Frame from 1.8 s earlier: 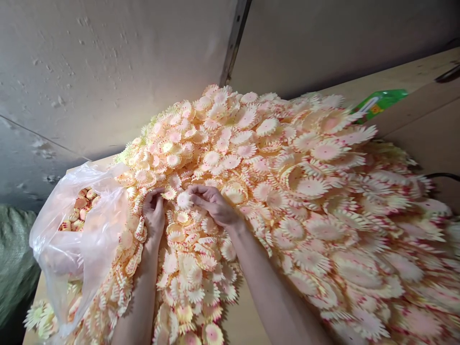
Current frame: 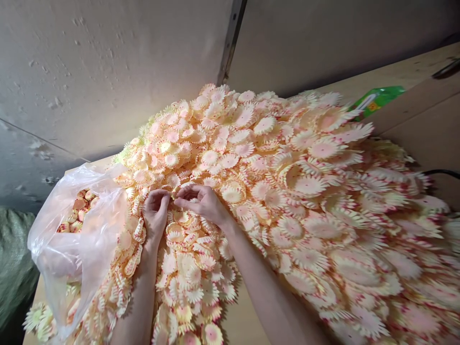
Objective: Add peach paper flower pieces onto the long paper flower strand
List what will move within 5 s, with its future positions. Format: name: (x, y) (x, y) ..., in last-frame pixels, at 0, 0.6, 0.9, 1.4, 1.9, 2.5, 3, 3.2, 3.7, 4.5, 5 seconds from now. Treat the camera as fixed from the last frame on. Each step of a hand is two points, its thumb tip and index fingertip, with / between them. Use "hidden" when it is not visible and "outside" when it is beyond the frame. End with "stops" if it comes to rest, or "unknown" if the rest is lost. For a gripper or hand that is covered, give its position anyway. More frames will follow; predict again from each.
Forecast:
peach paper flower piece: (172, 199) (174, 198) (176, 196) (177, 196) (176, 198) (180, 213) hidden hidden hidden hidden hidden
left hand: (169, 195)/(168, 195) (171, 195)/(168, 195) (177, 198)/(170, 193) (173, 196)/(169, 195) (172, 195)/(170, 193) (173, 205)/(171, 206) (194, 217)/(187, 209) (203, 230)/(199, 214) (188, 210)/(183, 217) (183, 206)/(176, 221) (183, 206)/(174, 221)
right hand: (176, 204)/(178, 199) (177, 200)/(178, 197) (180, 197)/(180, 194) (180, 197)/(182, 195) (180, 197)/(183, 195) (181, 195)/(184, 194) (182, 194)/(185, 192) (183, 192)/(185, 191) (191, 185)/(187, 191) (236, 340)/(213, 334) outside

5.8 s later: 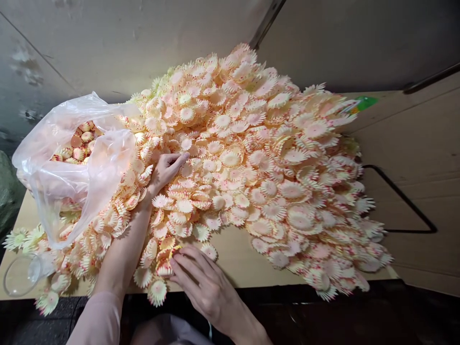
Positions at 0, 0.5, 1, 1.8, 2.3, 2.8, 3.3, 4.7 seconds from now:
small stack of pink-centered peach paper flowers: (170, 259) (177, 252) (190, 239) (213, 215) (194, 150) (189, 151) (185, 152) (183, 150)
left hand: (191, 155)/(174, 169) (190, 154)/(174, 169) (191, 155)/(174, 168) (189, 153)/(173, 168) (194, 162)/(189, 139) (193, 161)/(188, 147) (190, 157)/(188, 149) (190, 153)/(191, 145)
right hand: (180, 277)/(169, 264) (180, 262)/(176, 268) (195, 263)/(192, 254) (221, 222)/(219, 219) (202, 142)/(200, 157) (213, 133)/(197, 155) (201, 138)/(192, 155) (195, 143)/(184, 158)

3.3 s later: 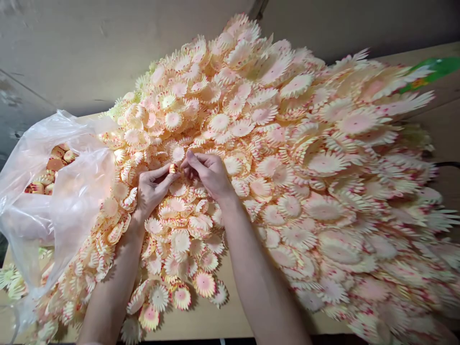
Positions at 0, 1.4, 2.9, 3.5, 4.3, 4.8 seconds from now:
left hand: (179, 174)/(177, 163) (177, 171)/(180, 159) (181, 181)/(173, 154) (181, 178)/(170, 153) (179, 176)/(178, 157) (180, 177)/(181, 158)
right hand: (188, 153)/(182, 171) (181, 161)/(173, 177) (180, 165)/(181, 162) (184, 157)/(180, 160) (180, 167)/(182, 161) (182, 167)/(183, 160)

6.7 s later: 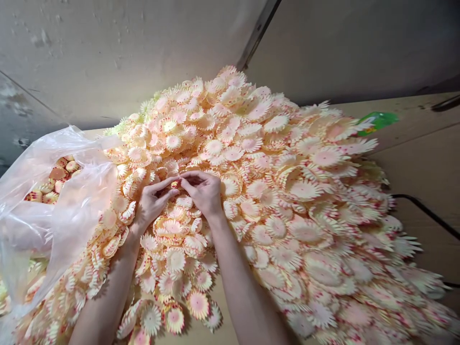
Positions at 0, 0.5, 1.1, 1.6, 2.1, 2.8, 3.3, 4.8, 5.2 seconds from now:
small stack of pink-centered peach paper flowers: (175, 184) (174, 183) (175, 180) (174, 180) (177, 183) (178, 189) (179, 186) (180, 182) (180, 175)
left hand: (179, 191)/(179, 179) (177, 190)/(177, 175) (176, 187)/(177, 174) (173, 182)/(173, 173) (179, 186)/(174, 194) (178, 191)/(174, 206) (178, 190)/(177, 204) (184, 193)/(181, 200) (182, 189)/(175, 200)
right hand: (180, 180)/(180, 178) (179, 183)/(181, 174) (180, 178)/(183, 180) (178, 179)/(180, 180) (174, 184)/(179, 186) (177, 179)/(186, 186) (178, 178)/(187, 185) (183, 169)/(189, 180) (176, 179)/(183, 183)

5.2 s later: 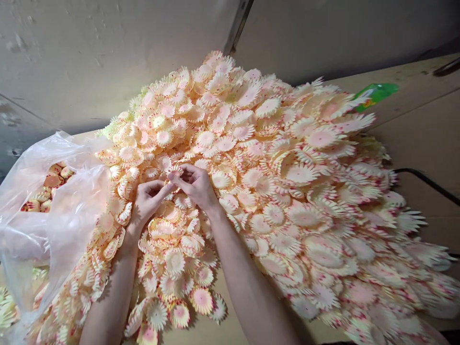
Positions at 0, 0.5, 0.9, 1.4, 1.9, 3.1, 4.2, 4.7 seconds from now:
small stack of pink-centered peach paper flowers: (173, 172) (177, 179) (168, 182) (151, 182) (165, 177) stops
left hand: (176, 187)/(171, 198) (178, 188)/(171, 204) (166, 184)/(162, 193) (163, 180)/(156, 172) (170, 183)/(167, 176) (168, 181)/(169, 179) stops
right hand: (169, 177)/(178, 180) (173, 170)/(185, 181) (178, 166)/(184, 175) (170, 177)/(173, 172) (170, 181)/(168, 175) (172, 181)/(172, 174) (171, 184)/(173, 176) (172, 186)/(172, 177)

